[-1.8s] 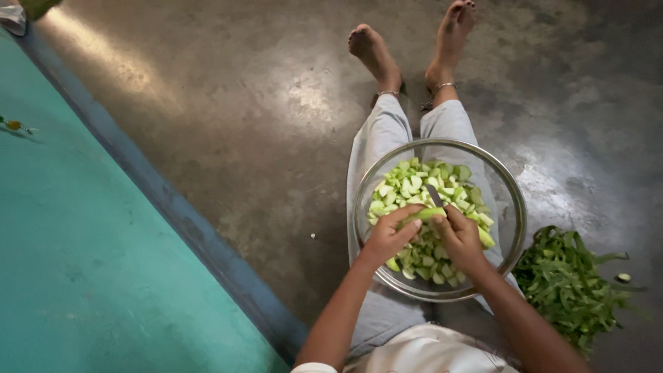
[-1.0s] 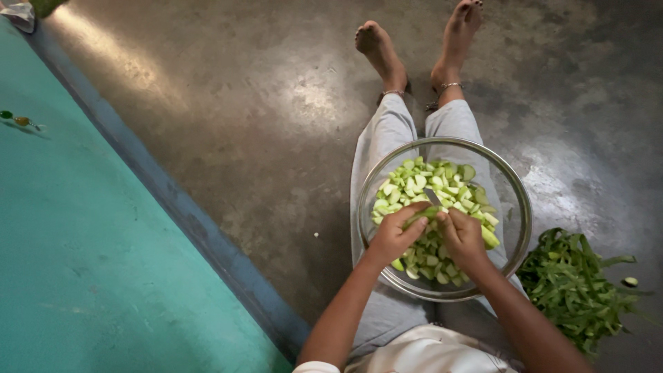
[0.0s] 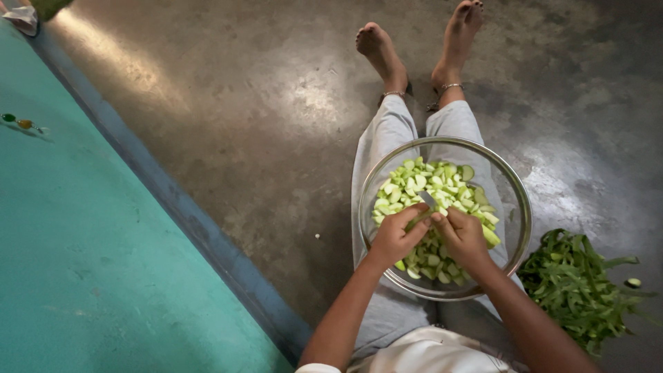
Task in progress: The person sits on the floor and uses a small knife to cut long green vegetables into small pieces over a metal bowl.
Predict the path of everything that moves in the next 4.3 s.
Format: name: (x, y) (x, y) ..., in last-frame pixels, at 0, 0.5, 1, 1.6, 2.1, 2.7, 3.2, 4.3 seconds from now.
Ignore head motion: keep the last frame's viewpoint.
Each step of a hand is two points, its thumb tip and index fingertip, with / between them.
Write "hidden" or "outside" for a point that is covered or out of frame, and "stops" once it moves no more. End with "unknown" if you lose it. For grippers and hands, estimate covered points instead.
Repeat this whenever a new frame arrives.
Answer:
right hand: (434, 214)/(447, 230) (433, 214)/(443, 219) (438, 213)/(445, 227) (436, 219)/(443, 229) (431, 223)/(438, 219) (435, 220)/(444, 227) stops

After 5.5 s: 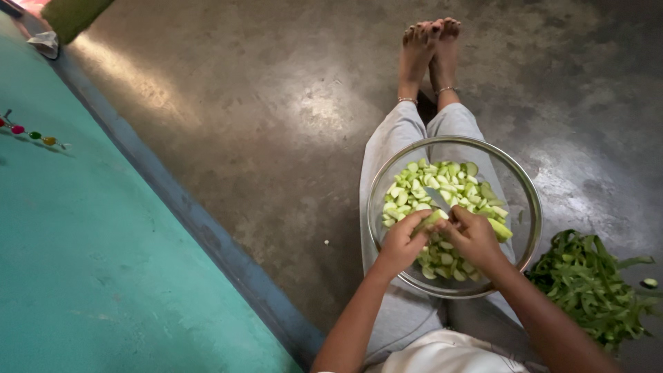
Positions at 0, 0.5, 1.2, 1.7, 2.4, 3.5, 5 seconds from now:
small knife with pink handle: (444, 206) (434, 209) (439, 206) (437, 211) (437, 212) (445, 203) (434, 217)

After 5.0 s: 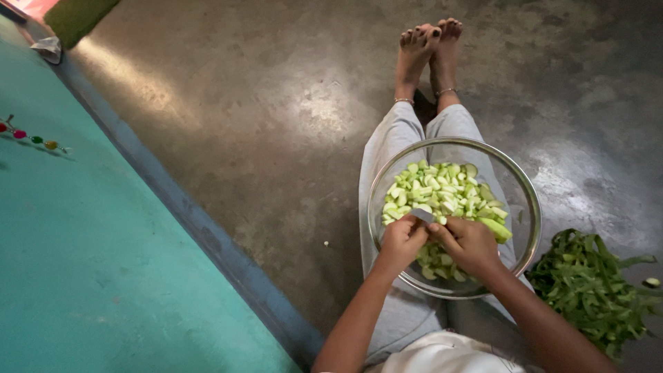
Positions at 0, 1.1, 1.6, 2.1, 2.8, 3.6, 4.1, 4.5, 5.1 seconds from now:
small knife with pink handle: (432, 220) (432, 217) (445, 206) (481, 224) (470, 191) (461, 195) (455, 186) (447, 181) (440, 184)
peeled green gourd strip: (429, 225) (427, 224) (415, 206) hidden hidden hidden hidden hidden hidden
long peeled green gourd: (494, 229) (494, 229) hidden hidden (442, 212) (436, 216) (438, 200) (442, 196) (443, 183)
left hand: (427, 225)/(433, 224) (429, 226)/(434, 225) (416, 213)/(416, 195) (415, 212)/(406, 191) (440, 236)/(434, 211) (425, 231)/(433, 213) (433, 218)/(438, 196) (441, 212)/(447, 194) (421, 176)/(442, 184)
right hand: (431, 227)/(443, 236) (434, 226)/(441, 233) (451, 210)/(453, 212) (492, 229)/(493, 221) (460, 199)/(456, 190) (440, 220)/(457, 206) (443, 203)/(455, 195) (443, 204)/(456, 199) (435, 208)/(450, 200)

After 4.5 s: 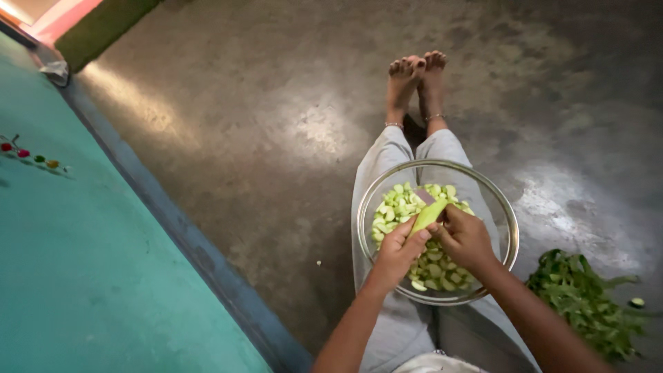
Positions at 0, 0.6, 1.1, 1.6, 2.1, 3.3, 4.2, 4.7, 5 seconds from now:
small knife with pink handle: (432, 203) (426, 206) (418, 223) (412, 243) (461, 209) (456, 215) (441, 219) (440, 213) (437, 231)
pale lengthwise gourd half: hidden hidden hidden hidden (437, 224) (394, 205) stops
left hand: (426, 232)/(431, 215) (407, 198)/(427, 206) (369, 205)/(430, 195) (395, 202)/(420, 191) (425, 237)/(415, 199) (442, 234)/(437, 221) (438, 234)/(435, 224) (432, 237)/(435, 221) (427, 234)/(425, 227)
right hand: (429, 224)/(441, 220) (421, 229)/(435, 221) (411, 256)/(426, 232) (417, 249)/(424, 249) (445, 221)/(444, 215) (459, 223)/(453, 242) (447, 226)/(443, 246) (443, 229)/(436, 236) (443, 236)/(442, 255)

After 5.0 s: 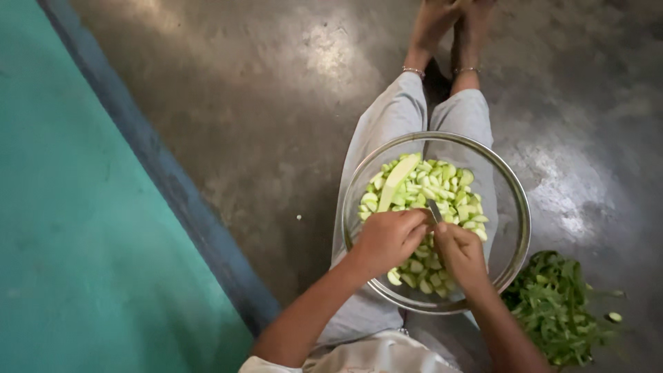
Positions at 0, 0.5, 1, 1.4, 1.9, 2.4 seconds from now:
long peeled green gourd: (427, 220) (424, 222) (421, 231) (420, 229) (420, 233) (424, 238)
left hand: (428, 230)/(428, 220) (426, 234)/(429, 222) (415, 237)/(424, 225) (418, 232)/(420, 224) (419, 237)/(421, 230) (421, 238)/(428, 232)
right hand: (444, 226)/(436, 244) (439, 228)/(430, 237) (430, 227)/(435, 237) (430, 229)/(431, 240) (429, 233)/(427, 238) (426, 235)/(435, 244)

